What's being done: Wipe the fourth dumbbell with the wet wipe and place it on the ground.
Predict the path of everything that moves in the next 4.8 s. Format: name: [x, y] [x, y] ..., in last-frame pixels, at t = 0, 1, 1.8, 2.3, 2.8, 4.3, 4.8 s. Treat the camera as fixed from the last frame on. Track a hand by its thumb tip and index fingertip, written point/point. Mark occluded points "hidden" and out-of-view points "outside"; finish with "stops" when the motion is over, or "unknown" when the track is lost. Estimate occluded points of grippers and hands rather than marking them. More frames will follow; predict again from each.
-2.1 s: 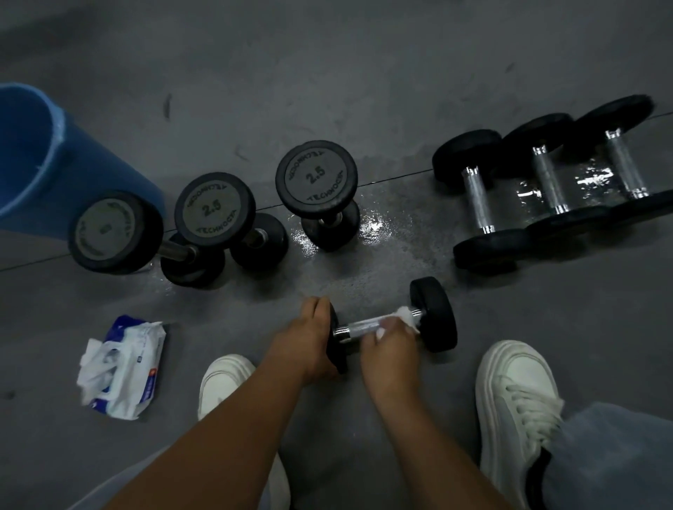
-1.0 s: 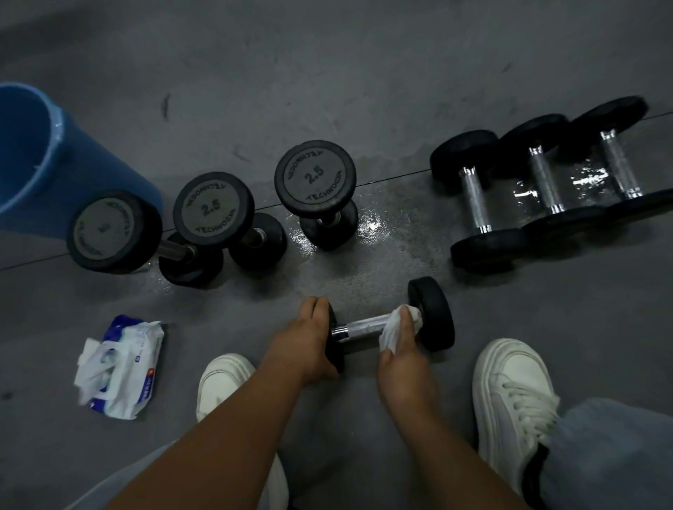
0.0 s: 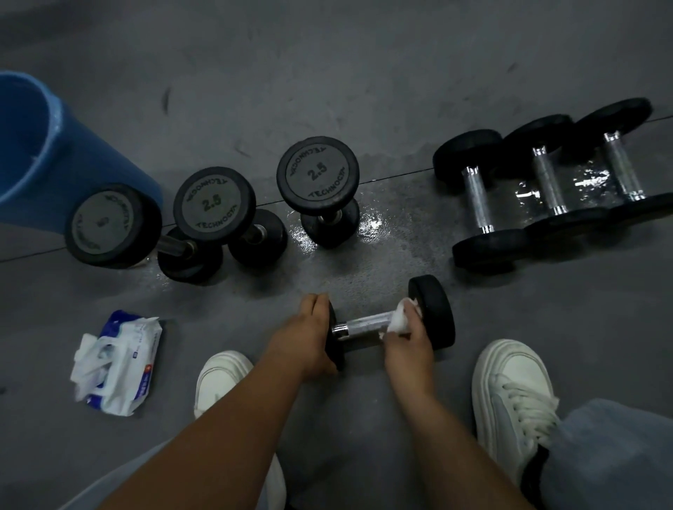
small black dumbbell with chrome handle: [379, 322] [379, 323] [379, 324] [379, 321] [379, 323] [381, 325] [385, 345]
white wet wipe: [401, 319] [383, 328] [365, 324] [407, 319] [386, 307] [348, 345] [344, 335]
left hand: [335, 371]/[325, 297] [335, 372]/[326, 298] [337, 370]/[326, 298] [336, 371]/[325, 296] [337, 367]/[326, 301] [337, 370]/[322, 297] [323, 426]/[325, 345]
right hand: [385, 331]/[402, 299] [387, 343]/[393, 302] [365, 321]/[374, 293] [380, 358]/[396, 324] [379, 329]/[374, 298] [350, 358]/[345, 351] [340, 363]/[332, 340]

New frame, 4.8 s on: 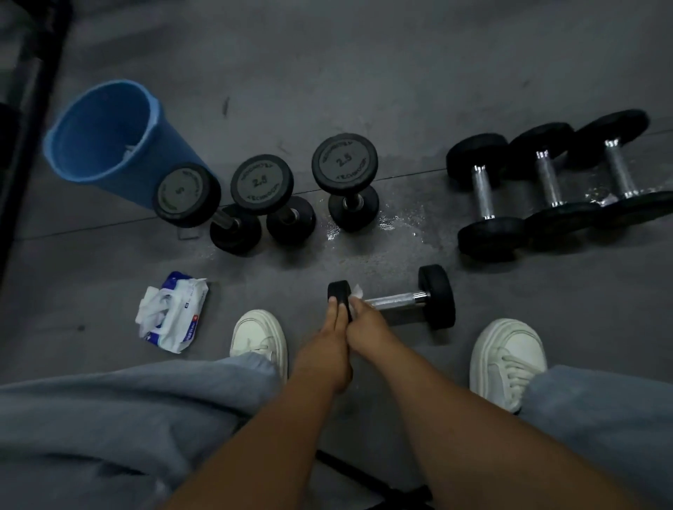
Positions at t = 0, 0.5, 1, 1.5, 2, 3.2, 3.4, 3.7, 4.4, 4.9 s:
small black dumbbell with chrome handle: [389, 302] [387, 319] [383, 307] [380, 297] [379, 293] [384, 287] stops
white wet wipe: [356, 294] [355, 298] [354, 293] [355, 307] [385, 300] hidden hidden [371, 278] [393, 266] [416, 264]
left hand: [334, 361]/[340, 298] [353, 388]/[339, 329] [363, 346]/[332, 305] [360, 322]/[322, 286] [362, 325]/[322, 287] [372, 310]/[331, 282] [366, 308]/[325, 272] [362, 319]/[331, 266] [362, 325]/[333, 267] [371, 322]/[332, 269]
right hand: [352, 315]/[347, 299] [357, 318]/[350, 302] [359, 299]/[354, 293] [359, 302]/[354, 306] [401, 295]/[402, 278] [392, 271]/[390, 263] [394, 279]/[392, 275] [383, 285]/[382, 276] [388, 281]/[387, 270] [402, 288]/[406, 280]

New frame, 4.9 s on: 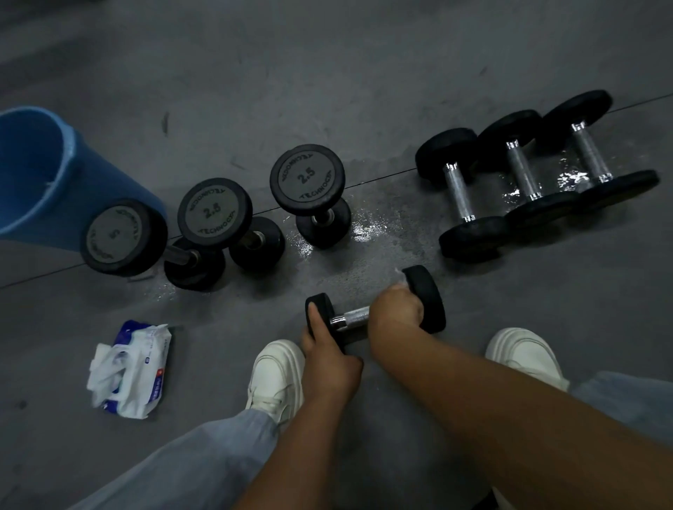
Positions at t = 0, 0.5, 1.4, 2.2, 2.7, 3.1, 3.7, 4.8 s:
small black dumbbell with chrome handle: [371, 312] [373, 311] [372, 312] [372, 318] [379, 332] [385, 335] [384, 338] [376, 318]
white wet wipe: [401, 279] [353, 331] [386, 286] [372, 315] [352, 348] [349, 345] [372, 323] [376, 305]
left hand: [360, 352]/[309, 299] [337, 360]/[310, 303] [334, 363]/[310, 302] [337, 367]/[311, 309] [344, 394]/[332, 348] [353, 380]/[343, 342] [355, 388]/[343, 339] [327, 367]/[295, 312]
right hand: [389, 308]/[392, 296] [345, 344]/[341, 336] [391, 303]/[392, 292] [355, 326]/[369, 315] [338, 386]/[343, 367] [355, 350]/[349, 337] [374, 316]/[367, 311] [361, 324]/[362, 314]

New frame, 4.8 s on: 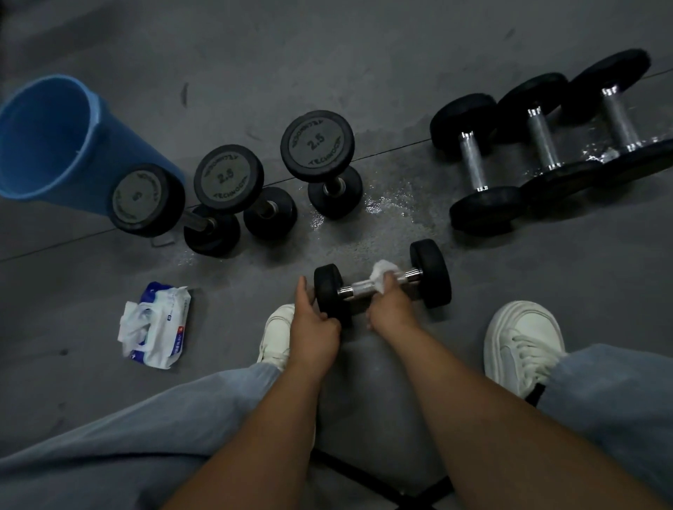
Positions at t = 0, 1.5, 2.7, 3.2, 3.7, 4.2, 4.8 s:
small black dumbbell with chrome handle: [381, 284] [371, 253] [378, 280] [379, 283] [381, 290] [382, 295] [374, 268]
white wet wipe: [383, 273] [350, 252] [363, 280] [354, 280] [351, 286] [368, 284] [356, 258]
left hand: [332, 328]/[303, 276] [329, 267]/[313, 249] [317, 276]/[317, 284] [320, 283]/[317, 287] [304, 299]/[324, 314] [334, 292]/[334, 304] [330, 269]/[323, 270]
right hand: [367, 290]/[369, 282] [353, 273]/[353, 245] [370, 288]/[360, 270] [364, 304]/[357, 269] [370, 306]/[355, 275] [362, 306]/[349, 284] [373, 280]/[366, 250]

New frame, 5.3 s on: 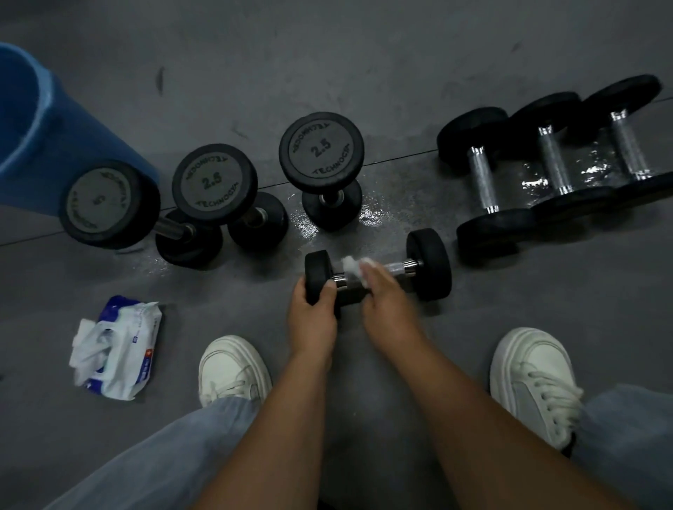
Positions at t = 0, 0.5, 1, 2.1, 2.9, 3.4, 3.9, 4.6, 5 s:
small black dumbbell with chrome handle: [375, 274] [376, 273] [377, 280] [382, 298] [383, 306] stops
white wet wipe: [356, 268] [349, 291] [374, 304] [372, 290] [376, 324] [354, 310] [378, 298] [353, 320] [395, 308]
left hand: [330, 281]/[324, 272] [330, 279]/[326, 271] [333, 292]/[327, 280] [326, 307]/[322, 303] [323, 312]/[322, 311] [322, 314]/[322, 313] [319, 312]/[320, 314] [318, 310]/[321, 319] [316, 309]/[323, 327]
right hand: [375, 297]/[363, 256] [361, 298]/[348, 283] [371, 306]/[369, 294] [375, 304]/[377, 281] [375, 320]/[383, 295] [374, 318]/[356, 306] [383, 303]/[380, 290] [345, 325]/[346, 304] [388, 305]/[378, 291]

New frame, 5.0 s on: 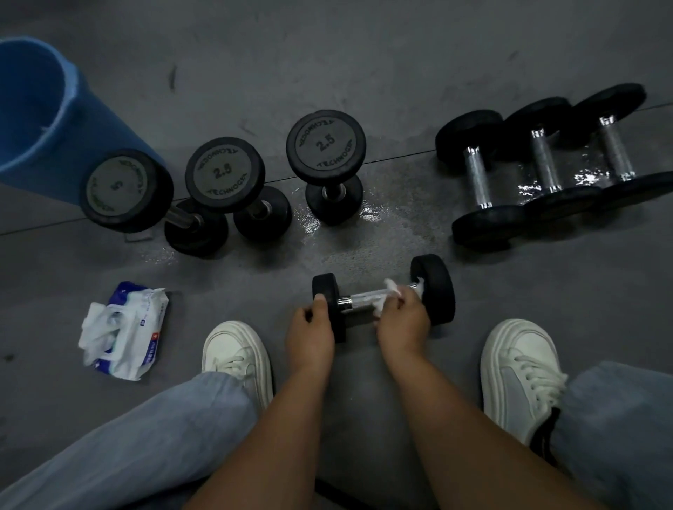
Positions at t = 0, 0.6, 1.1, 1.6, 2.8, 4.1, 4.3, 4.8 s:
white wet wipe: [391, 295] [394, 280] [377, 275] [354, 285] [373, 264] [373, 295] [355, 298] [355, 328]
right hand: [384, 292]/[375, 280] [385, 311]/[377, 279] [369, 287]/[367, 279] [355, 295]/[352, 294] [364, 311]/[354, 277] [390, 292]/[378, 287] [365, 298]/[359, 289] [360, 331]/[354, 328]

